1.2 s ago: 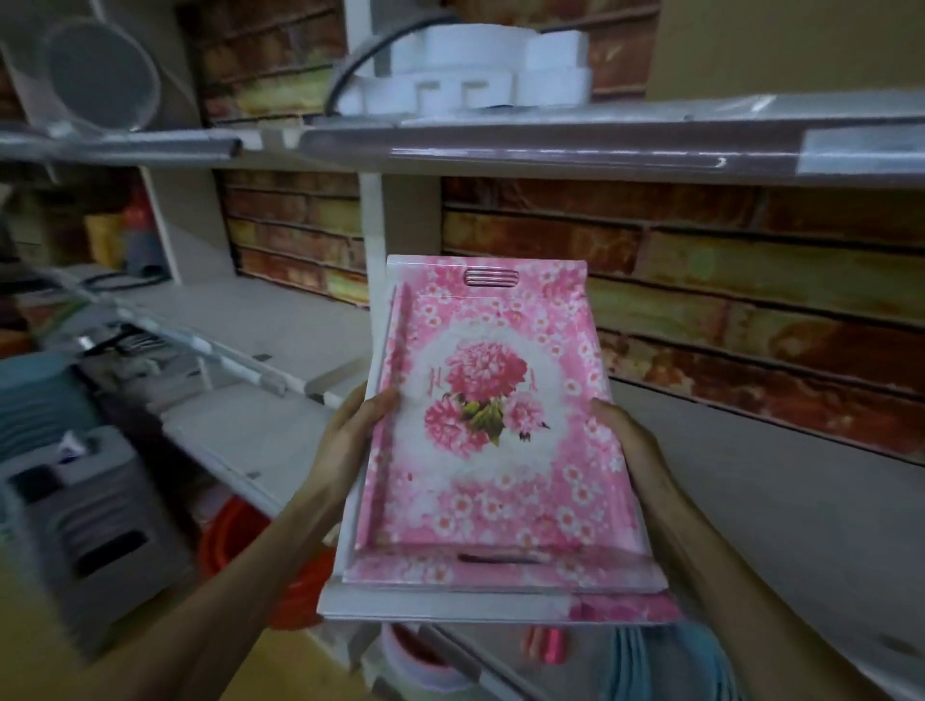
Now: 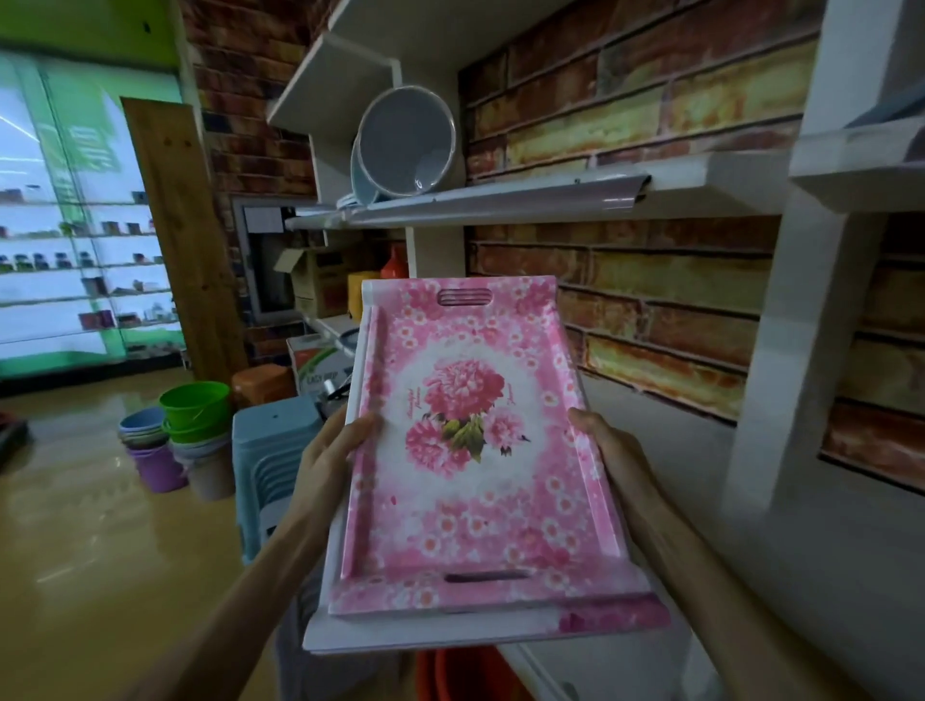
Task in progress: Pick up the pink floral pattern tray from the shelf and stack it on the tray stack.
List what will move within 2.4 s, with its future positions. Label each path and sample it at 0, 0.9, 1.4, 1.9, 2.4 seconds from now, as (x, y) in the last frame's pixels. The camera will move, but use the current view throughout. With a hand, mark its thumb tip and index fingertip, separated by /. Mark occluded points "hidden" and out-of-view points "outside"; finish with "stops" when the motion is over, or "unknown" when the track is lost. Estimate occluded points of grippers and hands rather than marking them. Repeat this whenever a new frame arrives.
stack of pink floral trays: (474, 451) (568, 392) (594, 406) stops
left hand: (373, 421)/(377, 401) (521, 354)/(529, 348) (557, 373)/(566, 370) (560, 379)/(567, 379) (554, 364)/(563, 371)
right hand: (568, 414)/(555, 428) (629, 379)/(640, 382) (650, 402)/(668, 411) (654, 408)/(672, 423) (652, 407)/(672, 425)

